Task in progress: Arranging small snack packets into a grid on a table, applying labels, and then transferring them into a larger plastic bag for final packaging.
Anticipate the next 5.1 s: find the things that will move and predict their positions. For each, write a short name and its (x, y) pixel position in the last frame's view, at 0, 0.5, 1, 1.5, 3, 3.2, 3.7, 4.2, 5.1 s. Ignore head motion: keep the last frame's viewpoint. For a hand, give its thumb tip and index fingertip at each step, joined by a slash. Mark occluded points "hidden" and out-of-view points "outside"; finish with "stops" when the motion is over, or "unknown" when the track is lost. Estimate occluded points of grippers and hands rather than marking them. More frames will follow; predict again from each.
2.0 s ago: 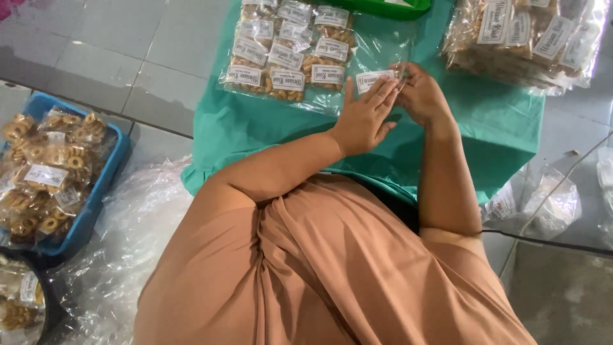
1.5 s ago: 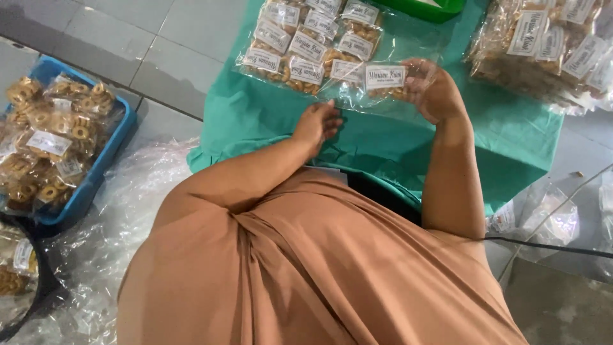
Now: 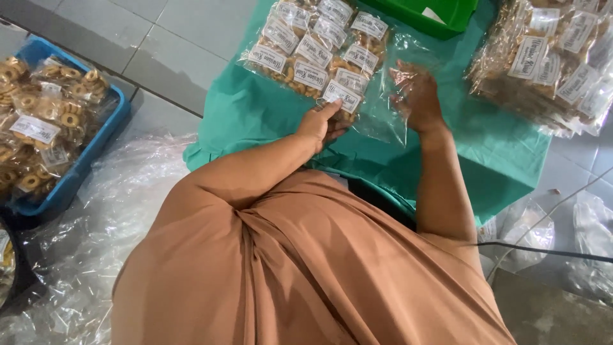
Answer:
large clear plastic bag: (333, 65) (333, 60) (334, 59) (333, 58) (338, 64) (338, 65) (344, 65) (368, 67) (377, 70)
small labeled snack packet: (341, 100) (340, 102) (339, 100) (340, 102) (339, 105) (339, 104) (383, 114) stops
left hand: (341, 101)/(344, 109) (340, 101)/(337, 107) (341, 101)/(343, 109) (342, 103)/(344, 115) (337, 104)/(339, 117) (333, 103)/(336, 124) (288, 53)/(270, 27) (312, 49)/(296, 17) (314, 28)/(305, 17)
right hand: (391, 96)/(391, 70) (369, 102)/(364, 79) (367, 105)/(352, 85) (383, 81)/(372, 60) (442, 103)/(437, 91) (456, 102)/(441, 100) (411, 83)/(423, 58) (443, 97)/(470, 83) (491, 83)/(496, 78)

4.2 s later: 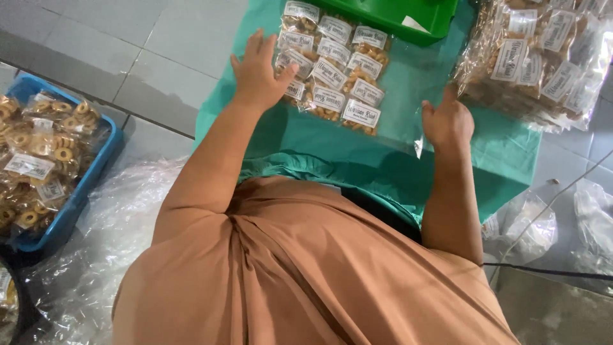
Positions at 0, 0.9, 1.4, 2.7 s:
left hand: (294, 65)/(276, 36) (295, 45)/(285, 34) (296, 57)/(293, 26) (296, 46)/(299, 30)
right hand: (428, 102)/(454, 86) (473, 85)/(477, 80) (449, 112)/(445, 106) (350, 92)/(328, 69)

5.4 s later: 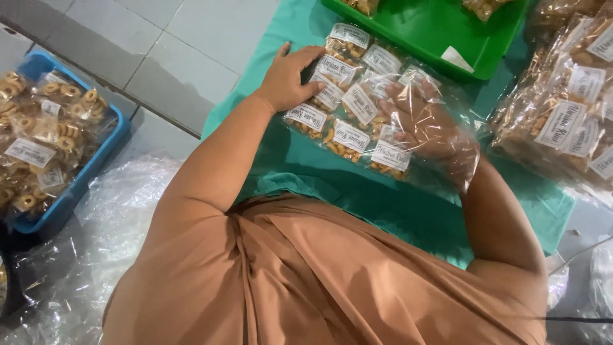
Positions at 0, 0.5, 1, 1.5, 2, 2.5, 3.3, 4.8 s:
left hand: (325, 84)/(325, 48) (325, 83)/(326, 49) (378, 149)/(382, 109) (375, 152)/(380, 118) (377, 152)/(383, 116) (393, 161)/(396, 120) (387, 169)/(395, 129) (388, 177)/(400, 142)
right hand: (427, 92)/(399, 83) (387, 121)/(362, 107) (405, 147)/(394, 114) (421, 136)/(414, 108) (407, 131)/(401, 104) (402, 154)/(402, 132) (412, 134)/(410, 109) (407, 132)/(410, 103)

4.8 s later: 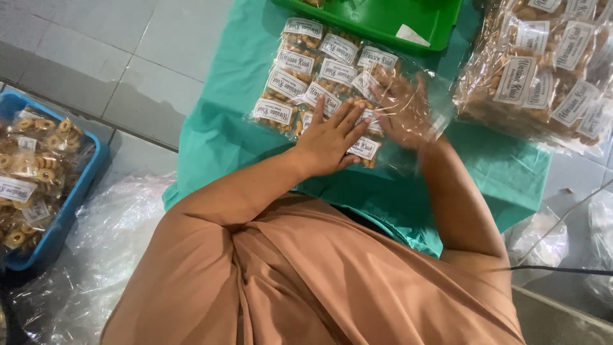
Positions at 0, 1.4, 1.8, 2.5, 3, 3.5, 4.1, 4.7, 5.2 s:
small labeled snack packet: (368, 87) (368, 94) (371, 95) (375, 89) (375, 88) (367, 90) (376, 91) (382, 93) (366, 94)
small labeled snack packet: (372, 122) (376, 131) (378, 130) (386, 119) (375, 121) stops
right hand: (374, 113)/(371, 84) (380, 125)/(378, 116) (383, 120)/(380, 111) (395, 111)/(393, 96) (391, 111)/(379, 95) (375, 123)/(368, 102) (380, 121)/(387, 105) (391, 111)/(387, 108) (378, 122)/(373, 110)

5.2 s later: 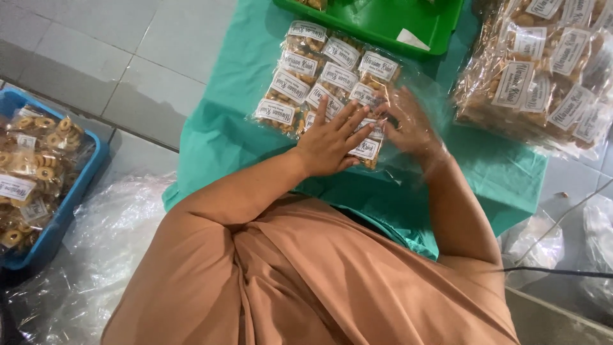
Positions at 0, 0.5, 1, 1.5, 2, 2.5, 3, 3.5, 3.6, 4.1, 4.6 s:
small labeled snack packet: (372, 128) (372, 128) (375, 129) (378, 127) (378, 127) (385, 129) (381, 128) (371, 123) stops
right hand: (378, 124)/(374, 112) (385, 119)/(385, 118) (379, 118)/(379, 119) (389, 111)/(389, 79) (379, 127)/(380, 90) (378, 131)/(390, 117) (382, 121)/(378, 107) (380, 103)/(372, 85) (386, 110)/(375, 96) (380, 105)/(371, 94) (376, 107)/(373, 83)

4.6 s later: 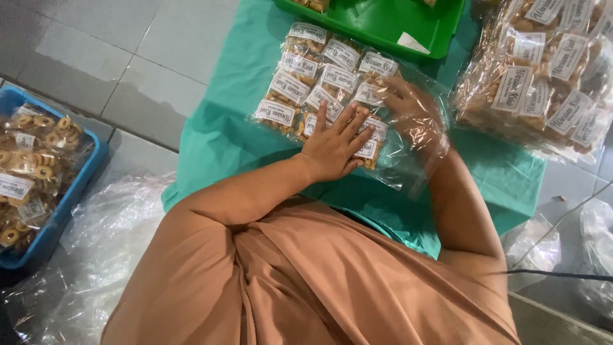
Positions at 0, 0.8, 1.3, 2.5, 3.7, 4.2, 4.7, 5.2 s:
left hand: (364, 160)/(374, 127) (365, 166)/(371, 134) (361, 167)/(374, 143) (367, 182)/(377, 152) (366, 164)/(372, 121) (365, 142)/(365, 101) (374, 149)/(374, 113) (371, 152)/(375, 108)
right hand: (377, 110)/(374, 86) (384, 143)/(386, 118) (393, 126)/(380, 101) (396, 148)/(387, 143) (406, 138)/(411, 106) (455, 161)/(449, 152) (369, 127)/(380, 96) (364, 101)/(362, 84)

